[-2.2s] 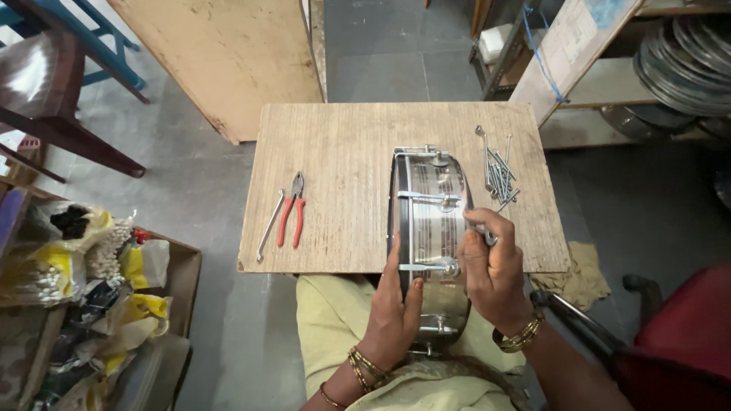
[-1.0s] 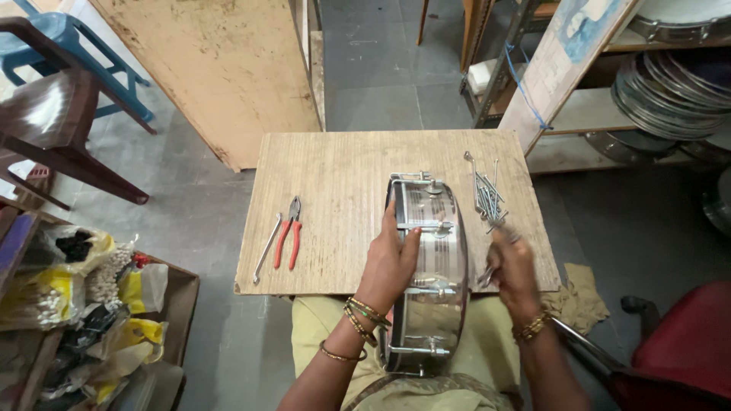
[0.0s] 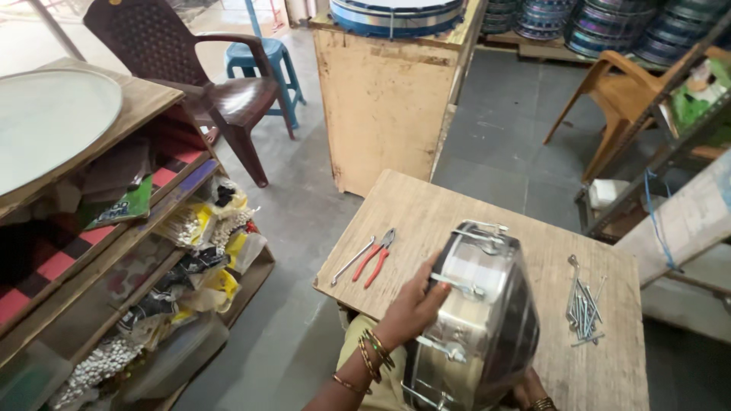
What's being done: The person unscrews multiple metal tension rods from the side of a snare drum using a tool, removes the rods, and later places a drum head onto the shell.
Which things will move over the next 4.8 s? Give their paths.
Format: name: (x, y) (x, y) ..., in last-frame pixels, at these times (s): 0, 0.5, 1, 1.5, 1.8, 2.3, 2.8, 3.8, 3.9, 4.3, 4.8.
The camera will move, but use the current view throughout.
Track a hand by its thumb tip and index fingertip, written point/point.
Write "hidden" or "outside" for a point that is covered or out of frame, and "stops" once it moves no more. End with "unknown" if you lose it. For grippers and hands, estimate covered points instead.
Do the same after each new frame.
chrome snare drum: (477, 317) (479, 308) (492, 309) (498, 304) (499, 303) stops
open-ended steel wrench: hidden hidden hidden (621, 331) (570, 324) (540, 316) (536, 277) (556, 305) (553, 300) (536, 276) (533, 301)
left hand: (443, 288)/(439, 256) (446, 310)/(440, 271) (477, 299)/(463, 262) (484, 300)/(472, 269) (482, 298)/(467, 281) (481, 298)/(463, 277) (479, 299)/(470, 281) (474, 302)/(477, 283) stops
right hand: (500, 341)/(486, 334) (491, 304)/(478, 305) (534, 320)/(526, 320) (641, 318)/(652, 303) (581, 324)/(597, 304) (531, 312)/(544, 299) (537, 252)/(539, 237) (543, 294)/(550, 279) (531, 304)/(534, 294) (533, 254)/(534, 236) (524, 295)/(537, 281)

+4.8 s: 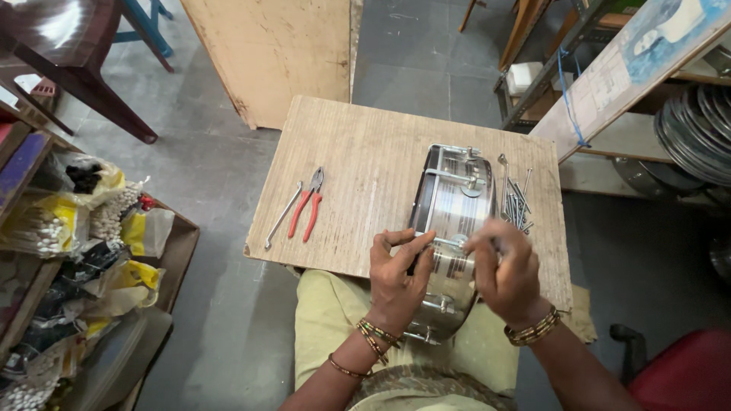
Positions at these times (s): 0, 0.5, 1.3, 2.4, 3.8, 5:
open-ended steel wrench: (491, 243) (515, 221) (505, 220) (503, 220) (503, 207) (486, 258)
right hand: (480, 237)/(494, 220) (511, 208)/(529, 185) (503, 205)/(517, 184) (517, 202)/(505, 197) (496, 201)/(507, 169) (488, 253)/(484, 250)

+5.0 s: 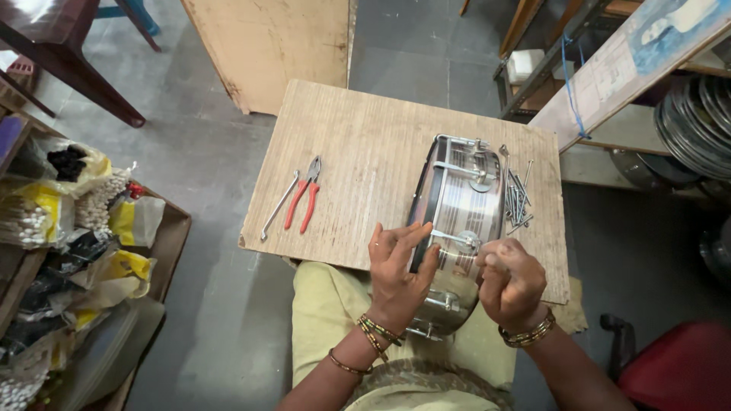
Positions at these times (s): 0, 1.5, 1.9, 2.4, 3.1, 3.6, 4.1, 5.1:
open-ended steel wrench: (491, 256) (499, 206) (481, 256) (498, 203) (482, 249) (494, 217) (476, 262) (518, 237)
left hand: (435, 249)/(428, 225) (434, 251)/(426, 225) (433, 251)/(426, 224) (434, 249)/(424, 222) (437, 247)/(419, 209) (436, 248)/(419, 217) (436, 250)/(419, 215) (439, 250)/(424, 218)
right hand: (493, 250)/(489, 247) (499, 190)/(502, 161) (485, 255)/(483, 255) (495, 191)/(498, 163) (485, 252)/(491, 246) (491, 210)/(501, 179) (491, 269)/(499, 267) (510, 232)/(527, 214)

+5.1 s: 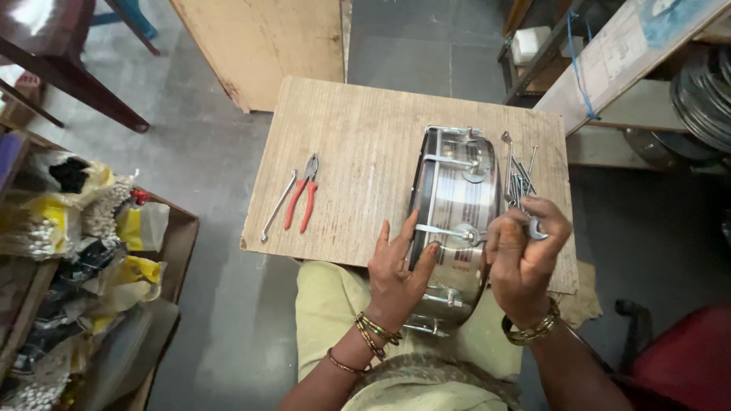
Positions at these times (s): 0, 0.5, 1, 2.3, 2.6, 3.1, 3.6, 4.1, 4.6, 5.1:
chrome snare drum: (452, 231) (458, 243) (452, 246) (468, 260) (467, 263) (469, 265) (475, 273) stops
open-ended steel wrench: (514, 232) (521, 239) (553, 269) (555, 208) (530, 229) (550, 255) (543, 200) (522, 207) (529, 264) (565, 235)
left hand: (435, 247)/(417, 215) (461, 200)/(421, 153) (434, 209)/(418, 168) (443, 264)/(421, 218) (445, 268)/(425, 221) (447, 270)/(427, 223) (454, 276)/(439, 227) (454, 275)/(437, 227) stops
right hand: (505, 227)/(523, 208) (508, 232)/(530, 214) (561, 258)/(593, 248) (557, 198)/(577, 172) (524, 214)/(545, 188) (549, 244)/(568, 234) (554, 175)/(565, 144) (523, 189)/(532, 155) (528, 266)/(562, 260) (566, 224)/(600, 196)

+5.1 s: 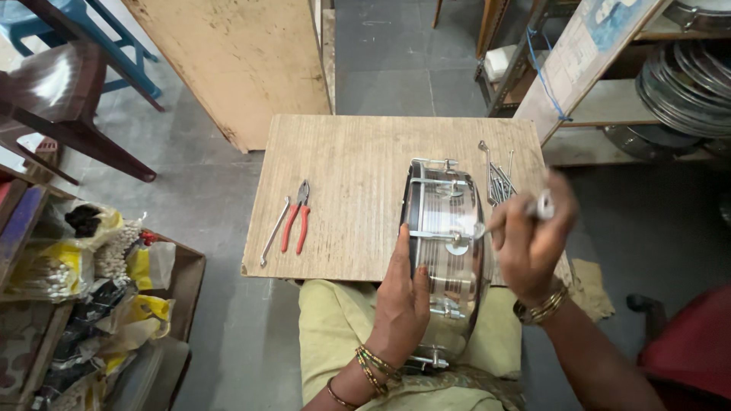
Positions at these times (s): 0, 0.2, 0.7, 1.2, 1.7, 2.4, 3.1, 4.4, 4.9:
open-ended steel wrench: (514, 218) (484, 242) (507, 222) (480, 188) (468, 203) (471, 202) (473, 202) (483, 205) (485, 237)
right hand: (514, 209)/(535, 179) (490, 237)/(505, 213) (505, 215)/(528, 181) (481, 164)/(482, 136) (462, 183)/(460, 153) (463, 180)/(462, 151) (468, 184)/(467, 158) (475, 203)/(470, 207) (478, 236)/(473, 237)

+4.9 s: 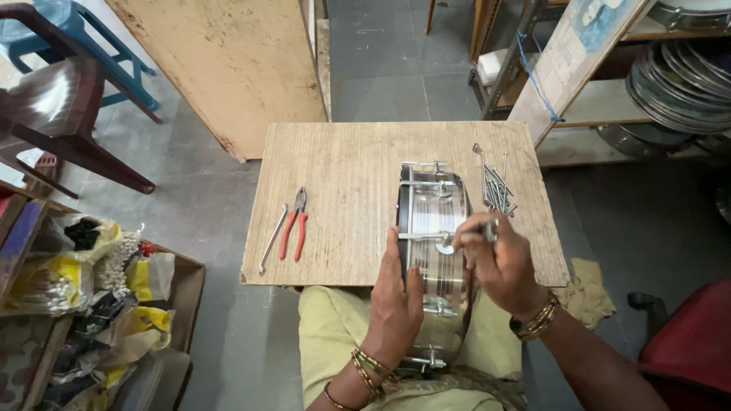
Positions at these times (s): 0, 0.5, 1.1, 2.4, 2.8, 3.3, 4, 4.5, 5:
open-ended steel wrench: (474, 234) (484, 195) (450, 195) (470, 199) (467, 198) (483, 231) (500, 207) (476, 195) (476, 225)
right hand: (467, 234)/(463, 234) (483, 184)/(475, 191) (446, 176)/(441, 185) (462, 183)/(458, 193) (465, 181)/(459, 191) (474, 223)/(470, 227) (494, 201)/(486, 207) (470, 180)/(462, 191) (477, 221)/(475, 210)

